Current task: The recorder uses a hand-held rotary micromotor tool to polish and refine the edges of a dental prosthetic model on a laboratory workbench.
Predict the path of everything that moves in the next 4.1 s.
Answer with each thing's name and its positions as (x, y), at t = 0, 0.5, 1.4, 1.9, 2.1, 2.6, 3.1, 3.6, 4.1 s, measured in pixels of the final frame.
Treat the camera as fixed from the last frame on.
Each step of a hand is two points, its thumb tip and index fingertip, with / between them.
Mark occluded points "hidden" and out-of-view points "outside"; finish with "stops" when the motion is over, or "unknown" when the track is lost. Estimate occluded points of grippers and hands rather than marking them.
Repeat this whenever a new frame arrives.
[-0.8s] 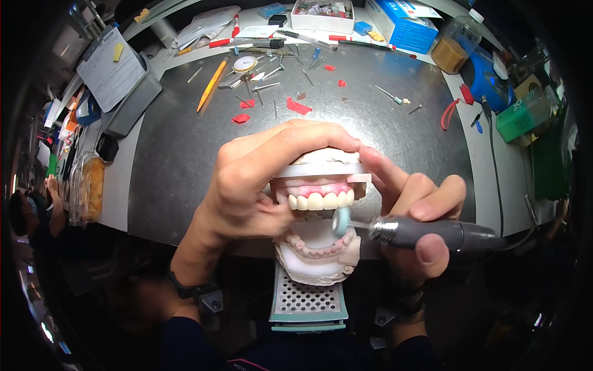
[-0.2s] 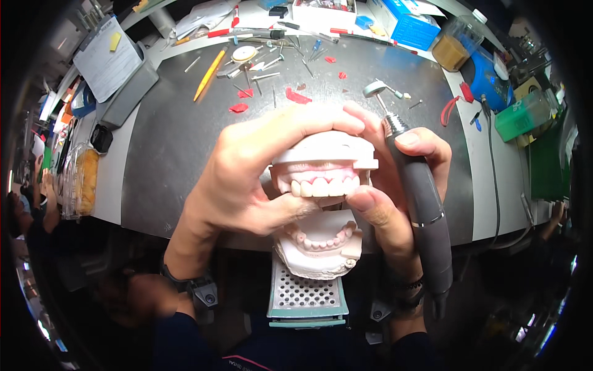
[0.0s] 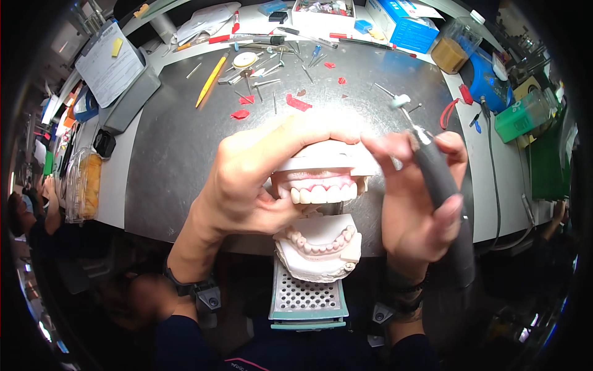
hinged plaster dental model with teeth: (321, 204) (322, 203) (321, 203) (323, 204) (323, 205) (323, 203) (312, 205) stops
gray rotary micromotor handpiece: (445, 193) (436, 230) (438, 227) (444, 223) (442, 223) (439, 207) (449, 193) (428, 252) (424, 253)
left hand: (332, 191)/(334, 133) (331, 182)/(348, 130) (335, 185)/(348, 132) (341, 187)/(350, 132) (339, 188)/(347, 134) (336, 194)/(351, 135) (338, 233)/(357, 170) (330, 242)/(350, 179) (322, 244)/(346, 182)
right hand: (431, 201)/(434, 137) (411, 244)/(416, 213) (413, 234)/(416, 206) (416, 230)/(418, 202) (414, 227)/(416, 200) (407, 212)/(428, 147) (453, 211)/(442, 150) (411, 272)/(416, 245) (400, 278)/(408, 247)

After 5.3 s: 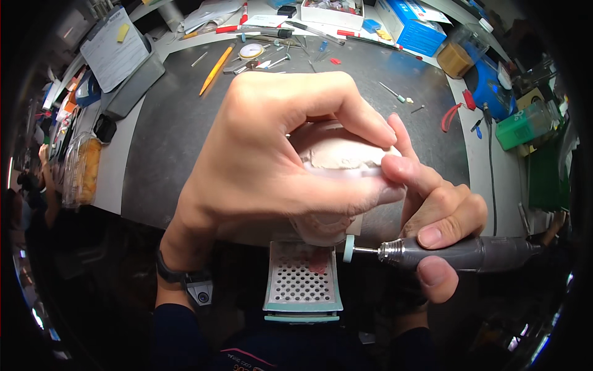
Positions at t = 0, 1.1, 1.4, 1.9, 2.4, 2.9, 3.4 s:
hinged plaster dental model with teeth: (335, 172) (320, 200) (318, 200) (319, 199) (320, 198) (317, 199) (314, 199)
gray rotary micromotor handpiece: (456, 254) (436, 222) (435, 216) (435, 215) (439, 210) (441, 208) (434, 209)
left hand: (363, 184)/(373, 135) (364, 147)/(359, 129) (366, 145)/(358, 129) (369, 145)/(361, 127) (372, 145)/(359, 130) (368, 146)/(356, 131) (362, 154)/(352, 132)
right hand: (425, 272)/(432, 249) (406, 226)/(412, 198) (406, 216)/(412, 190) (398, 215)/(416, 190) (416, 205)/(413, 183) (419, 204)/(413, 183) (419, 209)/(414, 184)

